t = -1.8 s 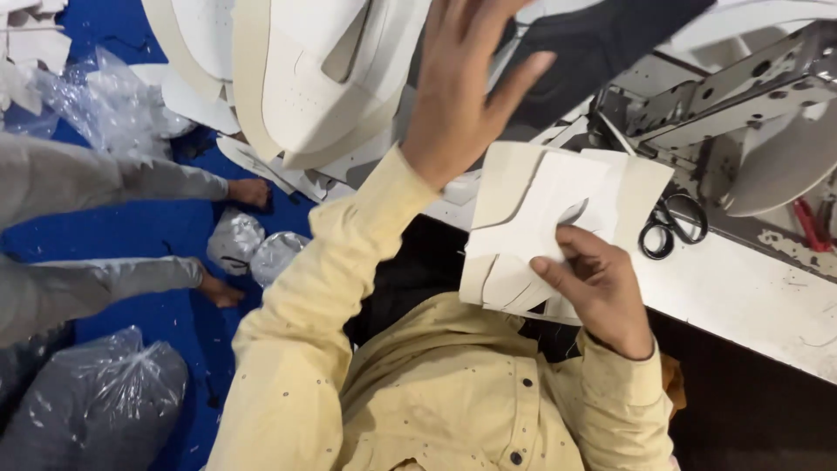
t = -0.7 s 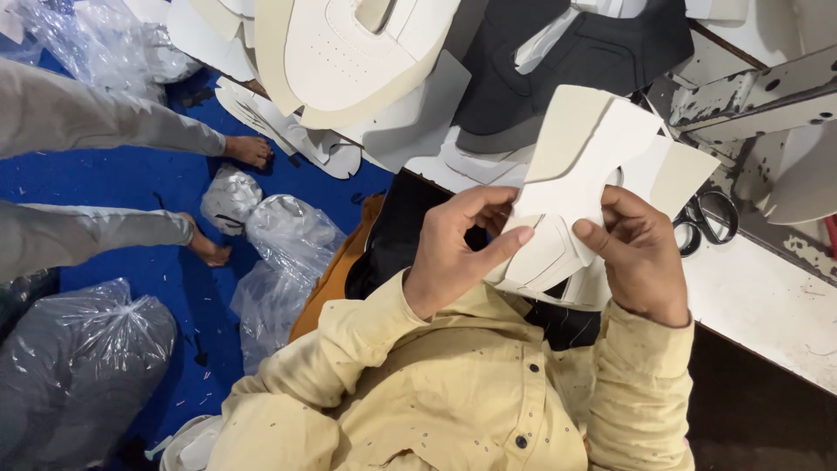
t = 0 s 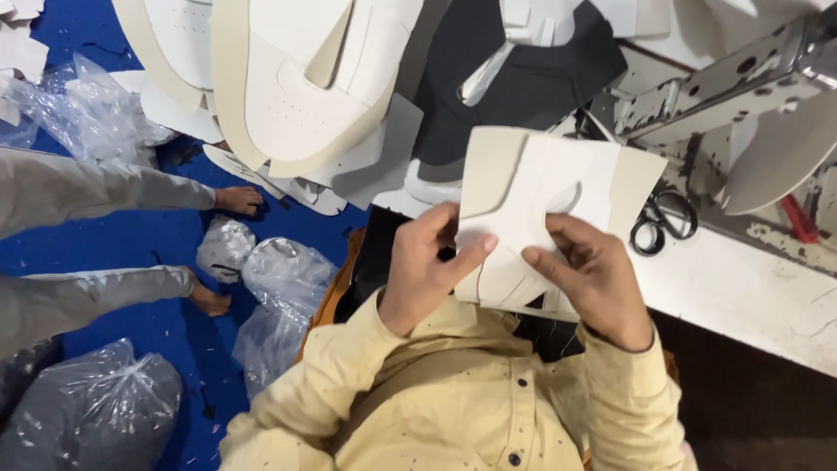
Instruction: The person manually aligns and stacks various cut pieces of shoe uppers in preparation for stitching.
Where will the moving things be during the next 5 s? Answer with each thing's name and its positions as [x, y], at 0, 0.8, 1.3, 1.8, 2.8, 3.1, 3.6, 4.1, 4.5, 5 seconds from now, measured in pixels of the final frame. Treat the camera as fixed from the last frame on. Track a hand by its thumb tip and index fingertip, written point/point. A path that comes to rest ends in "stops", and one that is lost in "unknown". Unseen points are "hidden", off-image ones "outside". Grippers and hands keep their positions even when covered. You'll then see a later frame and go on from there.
white and beige shoe upper with Y-shaped overlay: [549, 216] [540, 229] [536, 226] [535, 221] [539, 221] [538, 220] [546, 216] [545, 218] [539, 222] [521, 230]
left hand: [493, 239]/[483, 229] [484, 199]/[494, 192] [486, 204]/[492, 192] [490, 212]/[486, 198] [487, 218]/[488, 202] [487, 216]/[488, 200] [493, 215]/[493, 203] [503, 229]/[493, 197] [493, 227]/[485, 191] [468, 219]/[459, 192]
right hand: [528, 259]/[528, 233] [562, 266]/[542, 232] [550, 270]/[539, 234] [539, 269]/[533, 241] [543, 266]/[537, 247] [543, 265]/[539, 249] [548, 266]/[550, 240] [544, 273]/[539, 249] [536, 271]/[532, 244] [585, 196]/[586, 142]

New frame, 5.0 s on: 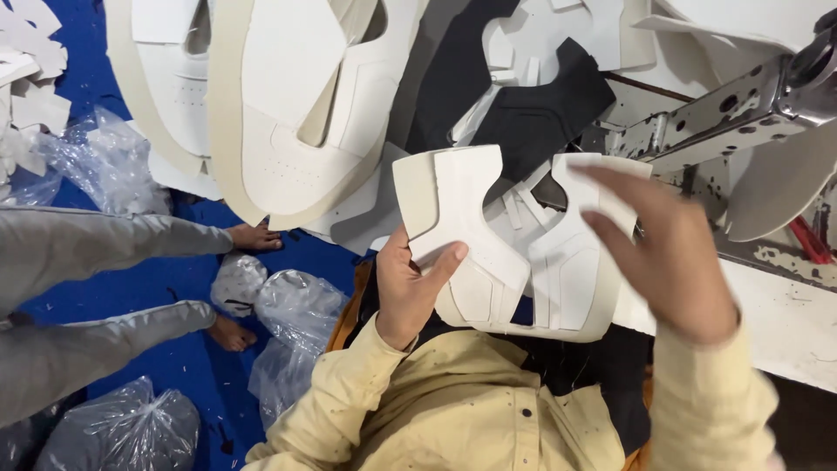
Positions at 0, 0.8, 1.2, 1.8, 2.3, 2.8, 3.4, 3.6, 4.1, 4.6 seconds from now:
black shoe upper: [510, 115] [509, 141] [528, 143] [527, 150] stops
left hand: [463, 247]/[454, 221] [458, 245]/[450, 222] [461, 245]/[450, 223] [463, 245]/[453, 222] [461, 245]/[451, 221] [462, 244]/[452, 222] [463, 243]/[454, 219] [464, 243]/[455, 222] [476, 251]/[463, 226] [482, 243]/[471, 219]
right hand: [577, 219]/[572, 166] [562, 147]/[561, 107] [591, 125]/[571, 105] [590, 131]/[570, 109] [597, 110]/[572, 108] [593, 108]/[568, 108] [600, 106]/[574, 104] [613, 105]/[572, 99] [534, 254]/[517, 240] [523, 259]/[510, 242]

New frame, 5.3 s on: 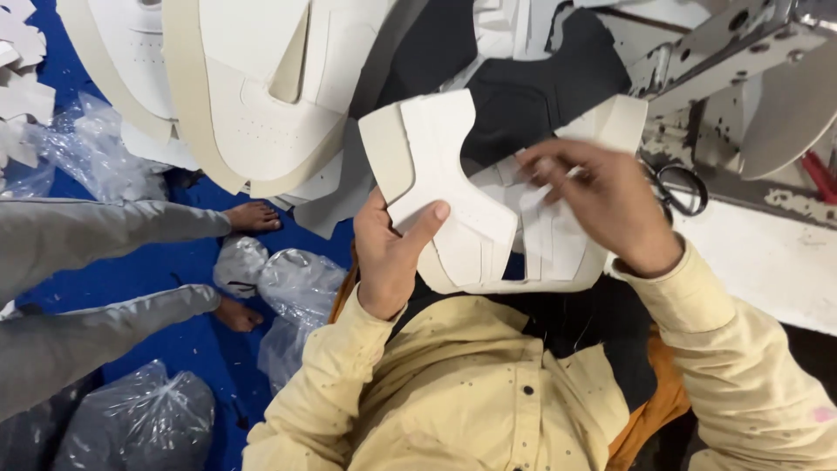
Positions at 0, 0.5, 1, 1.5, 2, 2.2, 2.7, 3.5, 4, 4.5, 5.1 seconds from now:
black shoe upper: [504, 102] [498, 95] [518, 124] [518, 124] [518, 124] [518, 124] [518, 124] [499, 101] [505, 88] stops
right hand: [533, 177]/[519, 164] [532, 89]/[511, 40] [556, 190]/[533, 167] [516, 249]/[505, 220] [514, 245]/[505, 224] [515, 245]/[505, 229] [544, 120]/[543, 81] [515, 99]/[518, 58] [605, 243]/[607, 207] [712, 391]/[725, 377] [668, 429]/[675, 421]

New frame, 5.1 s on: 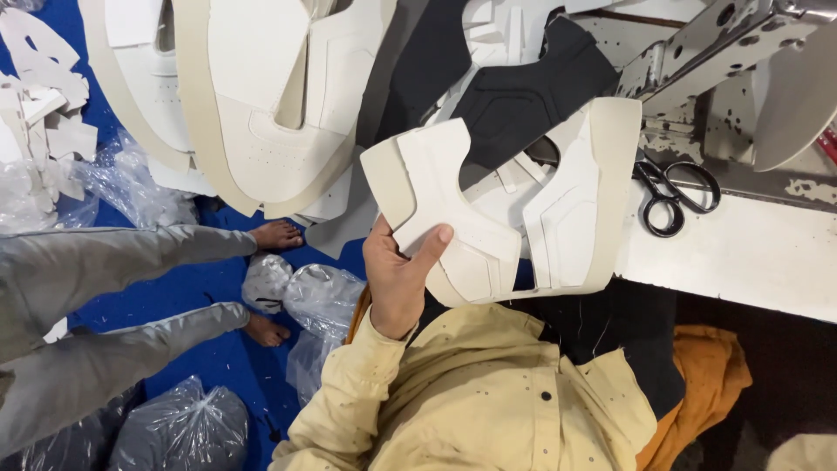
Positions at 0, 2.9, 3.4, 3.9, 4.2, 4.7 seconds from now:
white and beige shoe upper with Y-shaped overlay: [505, 216] [507, 215] [503, 213] [505, 214] [501, 221] [493, 228]
black shoe upper: [500, 102] [500, 102] [500, 102] [500, 102] [500, 102] [488, 114]
right hand: [711, 435]/[718, 426] [798, 466]/[800, 456] [763, 397]/[765, 388] [735, 335]/[737, 321] [655, 234]/[654, 222] [498, 121]/[486, 49]

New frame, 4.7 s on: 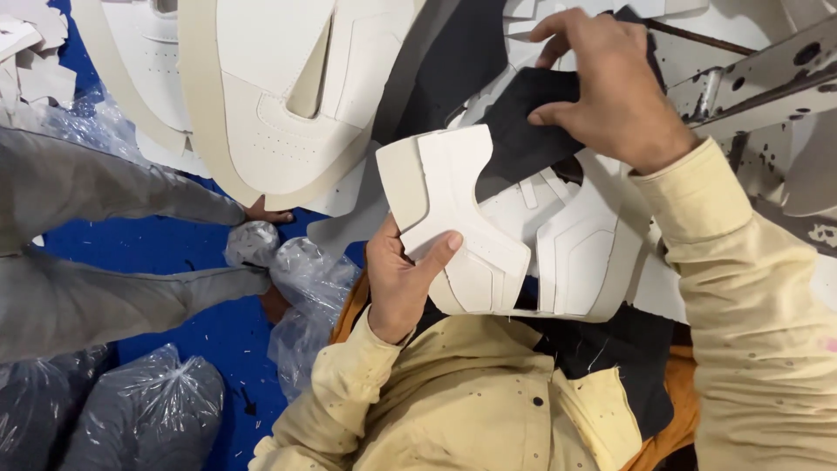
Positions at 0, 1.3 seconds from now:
right hand: [534, 119]/[537, 39] [566, 109]/[569, 68]

